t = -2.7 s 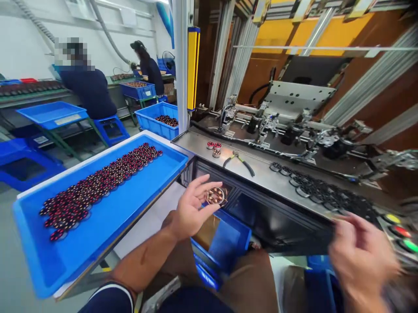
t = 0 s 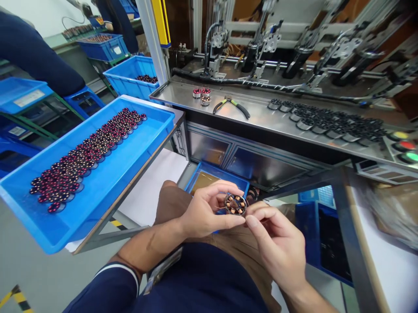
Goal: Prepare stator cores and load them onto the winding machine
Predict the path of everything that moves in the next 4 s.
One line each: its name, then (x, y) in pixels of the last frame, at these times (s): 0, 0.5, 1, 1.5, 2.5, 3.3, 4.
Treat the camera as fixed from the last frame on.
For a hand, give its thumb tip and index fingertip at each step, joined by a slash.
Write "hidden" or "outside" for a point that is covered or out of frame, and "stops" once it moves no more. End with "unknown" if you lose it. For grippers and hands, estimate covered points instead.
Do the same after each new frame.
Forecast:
copper-wound stator core: (235, 205) (233, 210) (235, 210) (235, 210) (240, 211) (250, 217) (250, 211)
left hand: (247, 226)/(242, 197) (240, 223)/(241, 201) (243, 226)/(243, 202) (244, 227)/(244, 202) (246, 227)/(248, 201) (264, 248)/(258, 209) (251, 233)/(252, 206)
right hand: (248, 215)/(252, 226) (256, 212)/(251, 213) (259, 209)/(258, 211) (251, 219)/(251, 222) (254, 234)/(253, 234) (261, 234)/(263, 235) (264, 220)/(265, 221)

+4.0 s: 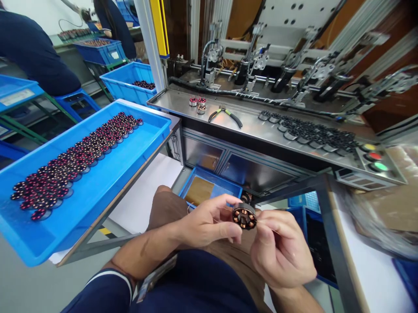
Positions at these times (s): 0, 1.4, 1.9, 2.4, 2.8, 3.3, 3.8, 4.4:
copper-wound stator core: (244, 217) (246, 222) (247, 232) (248, 223) (249, 222) (250, 232) (248, 239) (246, 226)
left hand: (245, 238)/(246, 212) (252, 246)/(248, 209) (243, 235)/(245, 218) (247, 231)/(249, 218) (248, 238)/(247, 216) (245, 222)/(257, 244) (243, 209)/(257, 250) (237, 205)/(257, 225)
right hand: (257, 225)/(257, 226) (253, 215)/(248, 228) (258, 237)/(257, 240) unknown

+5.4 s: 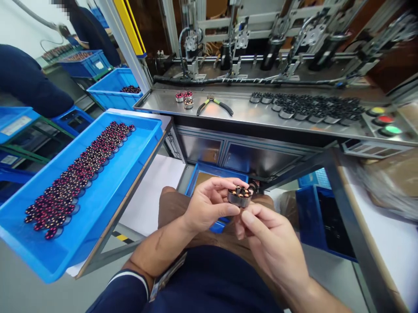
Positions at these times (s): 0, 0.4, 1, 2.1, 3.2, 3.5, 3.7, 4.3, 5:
copper-wound stator core: (240, 196) (251, 208) (242, 207) (230, 222) (155, 190) (161, 191) (187, 189) (208, 199) (202, 206)
green-and-black wire cutters: (214, 103) (214, 103) (214, 103) (214, 103) (218, 106) (225, 165) (225, 224) (234, 233) (230, 236)
left hand: (242, 216)/(231, 191) (248, 237)/(238, 183) (253, 226)/(251, 196) (235, 239)/(252, 229) (163, 201)/(156, 182) (169, 203)/(165, 182) (193, 202)/(190, 181) (217, 212)/(214, 190) (207, 209)/(209, 202)
right hand: (248, 212)/(243, 227) (248, 217)/(246, 201) (261, 220)/(263, 224) (260, 221)/(267, 234) (217, 114)/(223, 109) (224, 177)/(223, 161) (228, 241)/(221, 212) (237, 248)/(228, 220) (234, 249)/(225, 219)

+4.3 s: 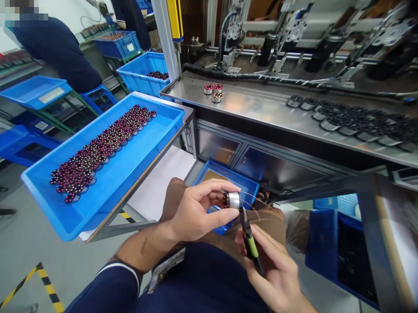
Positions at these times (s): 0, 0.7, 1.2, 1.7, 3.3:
copper-wound stator core: (231, 200) (225, 206) (229, 208) (231, 212) (232, 211)
green-and-black wire cutters: (250, 241) (246, 243) (248, 241) (248, 242) (260, 253)
left hand: (240, 216)/(240, 192) (231, 211)/(235, 203) (234, 215)/(239, 206) (235, 220)/(242, 213) (232, 222)/(238, 203)
right hand: (247, 256)/(245, 226) (244, 255)/(242, 224) (247, 254)/(245, 224) (247, 254)/(245, 222) (265, 287)/(249, 237)

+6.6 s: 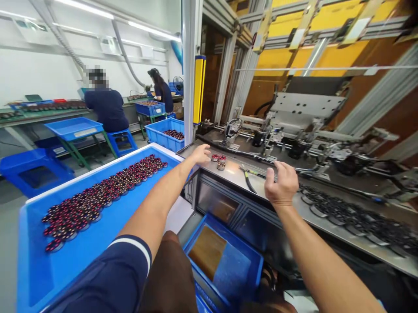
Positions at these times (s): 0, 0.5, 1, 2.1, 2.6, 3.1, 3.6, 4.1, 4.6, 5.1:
red-wound stator core: (214, 157) (208, 160) (235, 268) (256, 306) (252, 312) (254, 312) outside outside outside outside
left hand: (216, 154)/(213, 151) (217, 166)/(213, 149) (238, 290)/(238, 253) outside/(264, 283) outside/(254, 280) outside/(261, 302) outside/(266, 311) outside outside/(261, 312) outside
right hand: (268, 169)/(273, 162) (270, 166)/(272, 162) (254, 289)/outside outside outside outside outside outside outside outside

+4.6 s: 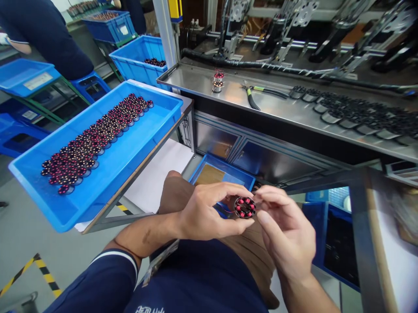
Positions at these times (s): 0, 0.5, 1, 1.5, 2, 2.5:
red-wound stator core: (245, 208) (244, 210) (242, 212) (243, 212) (240, 201) (244, 206)
left hand: (253, 220)/(254, 198) (254, 225)/(253, 202) (255, 227)/(258, 204) (254, 237)/(254, 205) (251, 222)/(247, 192) (255, 227)/(255, 199)
right hand: (257, 210)/(262, 201) (256, 211)/(257, 213) (252, 210)/(256, 219) (262, 212)/(268, 225) (265, 219)/(264, 207) (260, 213)/(259, 217)

